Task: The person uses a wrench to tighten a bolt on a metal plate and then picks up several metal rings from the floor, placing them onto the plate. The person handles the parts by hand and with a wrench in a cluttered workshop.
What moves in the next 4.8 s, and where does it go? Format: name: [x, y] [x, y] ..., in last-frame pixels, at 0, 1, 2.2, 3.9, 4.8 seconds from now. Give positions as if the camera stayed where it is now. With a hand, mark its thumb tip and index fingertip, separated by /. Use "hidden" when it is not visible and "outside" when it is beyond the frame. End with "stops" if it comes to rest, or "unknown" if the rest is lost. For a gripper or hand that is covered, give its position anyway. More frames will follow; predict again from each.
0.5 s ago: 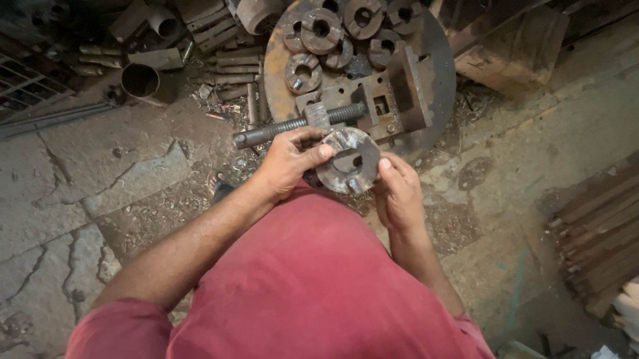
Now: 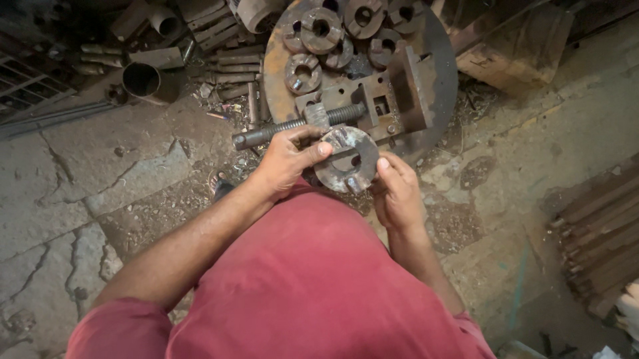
notched metal ring: [346, 160] [343, 155] [347, 153] [338, 146] [397, 112]
left hand: [327, 147]/[329, 135] [329, 137]/[328, 140] [333, 147]/[331, 134] [323, 151]/[323, 127] [289, 106]/[292, 83]
right hand: [384, 160]/[368, 153] [379, 158]/[357, 158] [376, 155]/[357, 152] [356, 311]/[356, 309] [398, 122]/[417, 114]

